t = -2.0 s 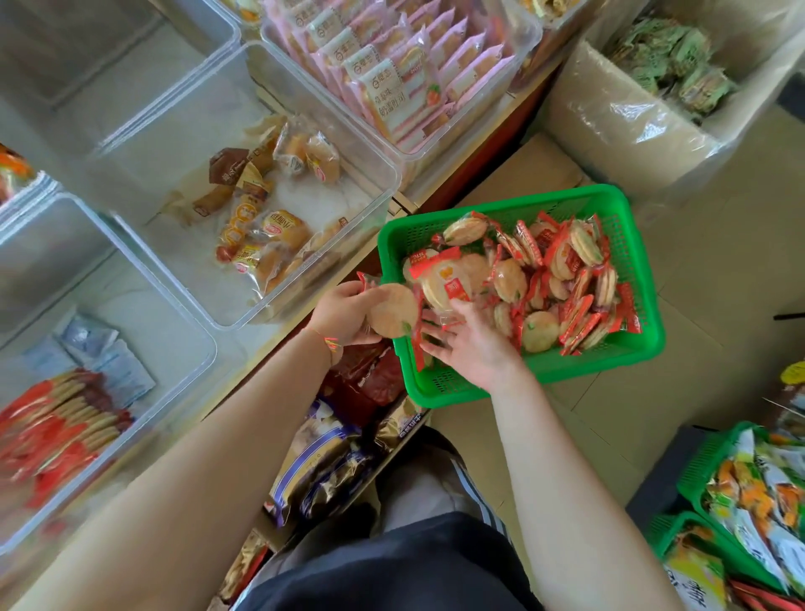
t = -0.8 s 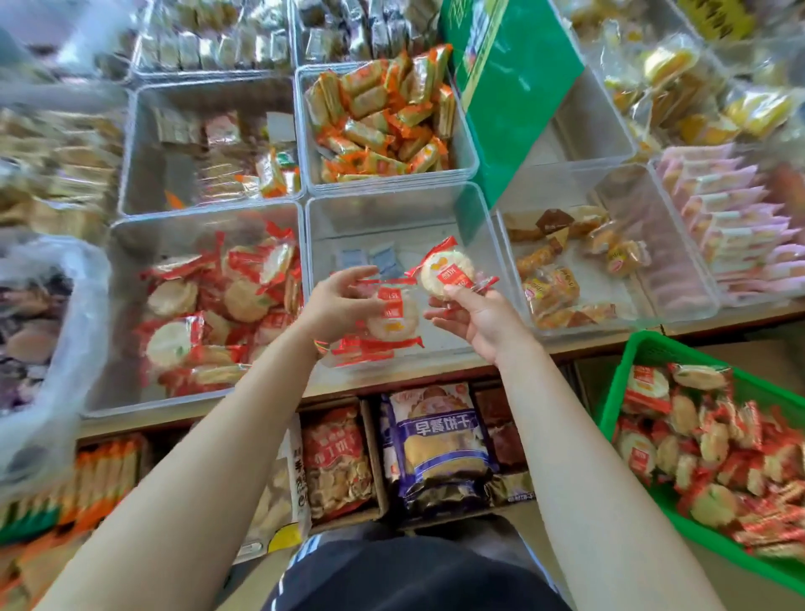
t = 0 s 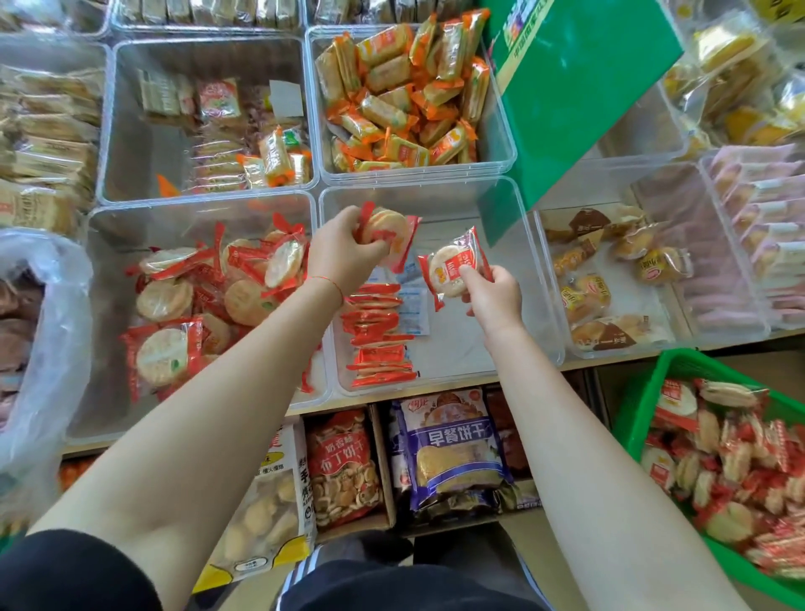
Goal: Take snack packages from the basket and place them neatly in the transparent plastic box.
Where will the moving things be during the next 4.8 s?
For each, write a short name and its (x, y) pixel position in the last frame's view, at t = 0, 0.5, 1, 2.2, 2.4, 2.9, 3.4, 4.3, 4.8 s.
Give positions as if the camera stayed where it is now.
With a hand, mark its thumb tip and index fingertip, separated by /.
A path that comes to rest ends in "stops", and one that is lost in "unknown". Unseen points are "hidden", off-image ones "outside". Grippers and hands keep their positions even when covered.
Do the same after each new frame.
red-edged round cracker packet: (387, 234) (402, 256) (396, 255) (381, 283) (381, 283) (381, 283) (381, 283) hidden hidden
red-edged round cracker packet: (453, 267) (446, 246) (459, 249) (368, 261) (372, 293) (378, 281) (383, 267) hidden hidden
red-edged round cracker packet: hidden hidden hidden hidden hidden hidden hidden (675, 472) (637, 450)
left hand: (383, 242)/(370, 235) (414, 271)/(400, 269) (384, 252)/(389, 246) (367, 294)/(359, 299) (356, 294)/(355, 284) (356, 294)/(361, 263) (361, 291)/(362, 273) (681, 434)/(672, 430) (648, 430)/(650, 423)
right hand: (465, 267)/(466, 270) (452, 253)/(455, 254) (468, 254)/(474, 248) (385, 263)/(373, 252) (368, 273)/(362, 267) (363, 272)/(364, 285) (401, 268)/(390, 257) (704, 444)/(701, 442) (628, 464)/(624, 429)

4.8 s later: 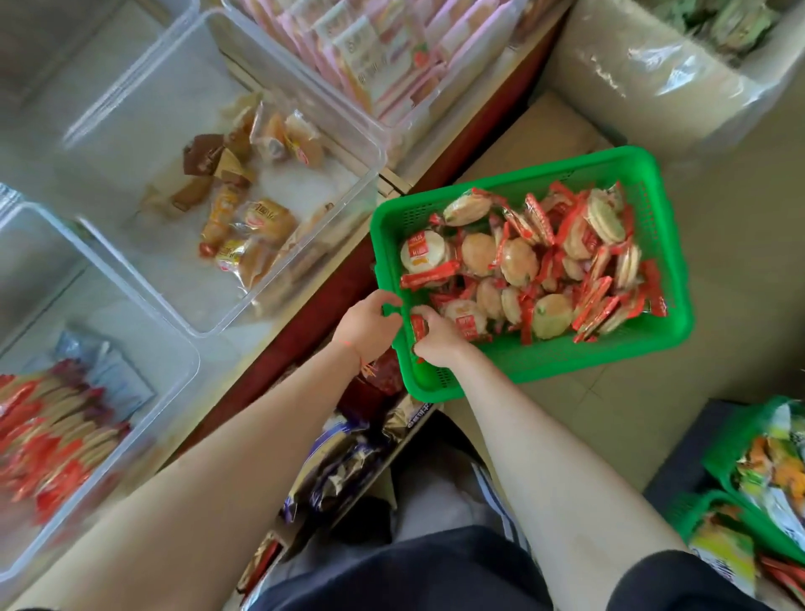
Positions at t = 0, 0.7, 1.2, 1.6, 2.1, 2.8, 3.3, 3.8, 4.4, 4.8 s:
red-edged round cracker packet: (419, 328) (403, 295) (360, 297) (359, 305) (249, 372) outside outside outside outside hidden
red-edged round cracker packet: (430, 276) (423, 277) (418, 277) (428, 269) (338, 323) outside outside outside hidden hidden
left hand: (392, 315)/(401, 301) (416, 293)/(402, 270) (349, 299)/(345, 286) (348, 310)/(345, 295) (261, 342)/(260, 333) outside outside outside outside outside
right hand: (422, 344)/(411, 309) (433, 273)/(414, 283) (424, 257)/(431, 269) (433, 264)/(442, 262) (317, 306)/(319, 293) outside outside outside outside (26, 321)/(3, 329)

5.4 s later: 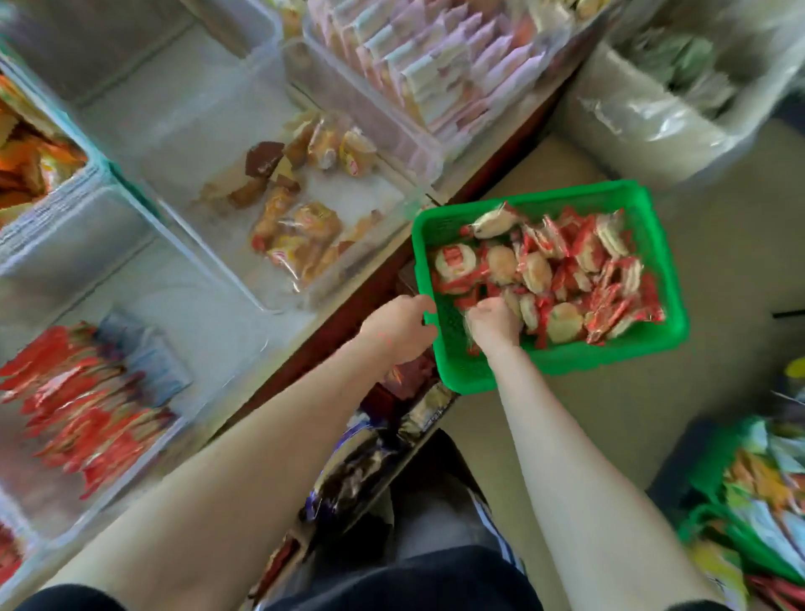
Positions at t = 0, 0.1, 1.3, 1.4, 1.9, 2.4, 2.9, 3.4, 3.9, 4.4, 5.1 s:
red-edged round cracker packet: (455, 262) (455, 262) (278, 291) (196, 315) outside (22, 344) (17, 344) (10, 337) stops
left hand: (430, 323)/(434, 307) (433, 325)/(434, 297) (251, 268)/(265, 270) (158, 302)/(184, 305) outside (4, 393)/outside (7, 396)/outside (5, 394)/outside outside (234, 280)/(240, 280) (445, 288)/(430, 264)
right hand: (475, 314)/(472, 319) (478, 305)/(474, 314) (256, 218)/(278, 248) (164, 246)/(183, 271) outside (30, 335)/(21, 331) outside/(26, 350) (4, 331)/(50, 305) (28, 339)/(74, 325) (274, 253)/(257, 263) (517, 283)/(541, 257)

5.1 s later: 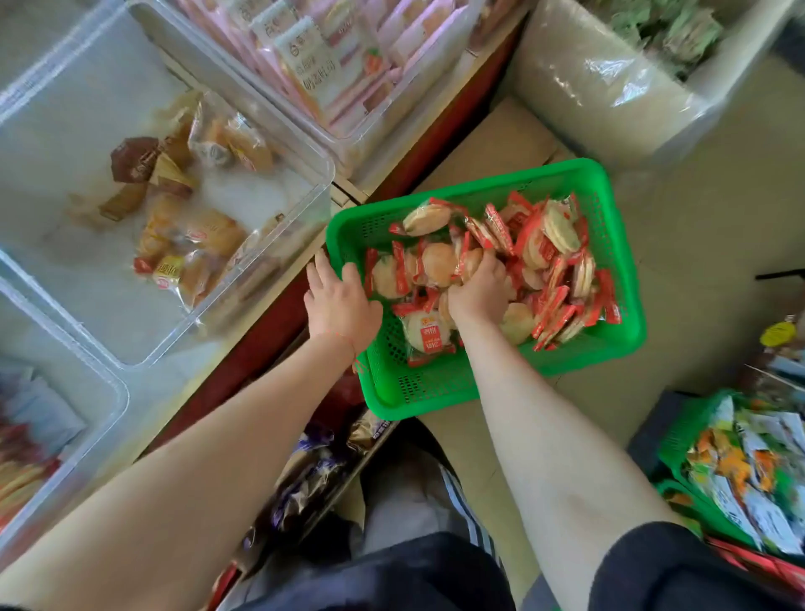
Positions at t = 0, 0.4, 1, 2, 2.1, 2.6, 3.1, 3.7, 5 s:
red-edged round cracker packet: (470, 263) (429, 256) (361, 282) outside outside (66, 451) (20, 507) (32, 490) (32, 490)
red-edged round cracker packet: (425, 219) (425, 219) (426, 247) outside outside (2, 390) outside (45, 474) hidden
left hand: (368, 304)/(352, 274) (431, 264)/(422, 271) (358, 287)/(355, 296) outside outside (56, 460)/(64, 457) outside/(9, 536) outside/(46, 487) (401, 306)/(404, 320)
right hand: (459, 286)/(485, 255) (427, 251)/(421, 274) (420, 246)/(427, 251) outside outside outside/(26, 343) (30, 423)/outside (56, 450)/(64, 460) (433, 321)/(440, 307)

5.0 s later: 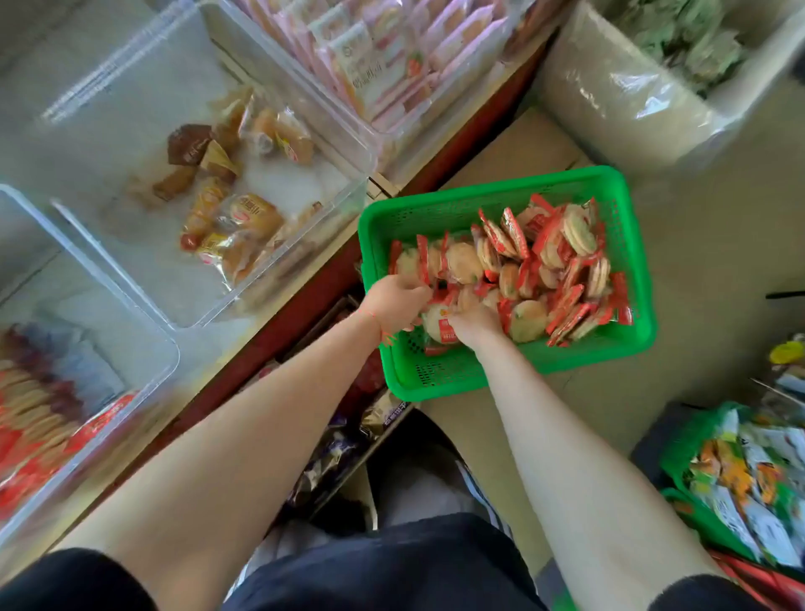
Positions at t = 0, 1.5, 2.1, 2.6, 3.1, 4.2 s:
red-edged round cracker packet: hidden (277, 355) outside outside outside (106, 416)
red-edged round cracker packet: (443, 321) (342, 312) (38, 350) (129, 389) (140, 383) (113, 384)
left hand: (426, 292)/(427, 306) (257, 374)/(270, 335) outside outside outside (60, 427)/(79, 421)
right hand: (452, 311)/(459, 299) (349, 323)/(342, 295) (66, 355)/(44, 309) (128, 361)/(135, 357) (127, 361)/(142, 359) (123, 370)/(132, 366)

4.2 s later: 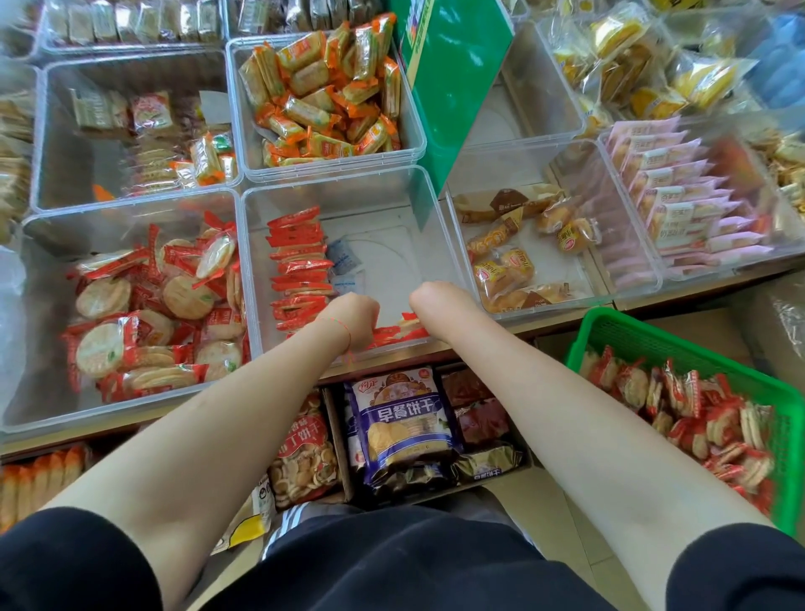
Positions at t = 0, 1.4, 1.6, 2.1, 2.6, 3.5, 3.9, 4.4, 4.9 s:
red-edged round cracker packet: (384, 334) (418, 326) hidden hidden hidden hidden hidden hidden hidden
red-edged round cracker packet: (411, 317) hidden hidden hidden hidden hidden hidden (428, 321) (428, 321)
red-edged round cracker packet: hidden hidden hidden hidden (619, 371) (634, 353) (501, 305) (328, 260) (305, 271)
red-edged round cracker packet: hidden hidden hidden (648, 385) (650, 384) (710, 368) (586, 303) (433, 261) (351, 305)
left hand: (361, 323)/(364, 325) (386, 305)/(393, 301) (471, 278)/(471, 289) (620, 383)/(623, 385) (613, 375)/(605, 372) (643, 335)/(642, 339) (502, 271)/(503, 283) (340, 285)/(335, 270) (327, 286)/(310, 284)
right hand: (429, 314)/(428, 314) (444, 285)/(420, 290) (518, 296)/(497, 298) (634, 405)/(645, 392) (642, 397)/(656, 382) (712, 358)/(709, 353) (577, 306)/(572, 281) (433, 283)/(448, 261) (368, 304)/(359, 303)

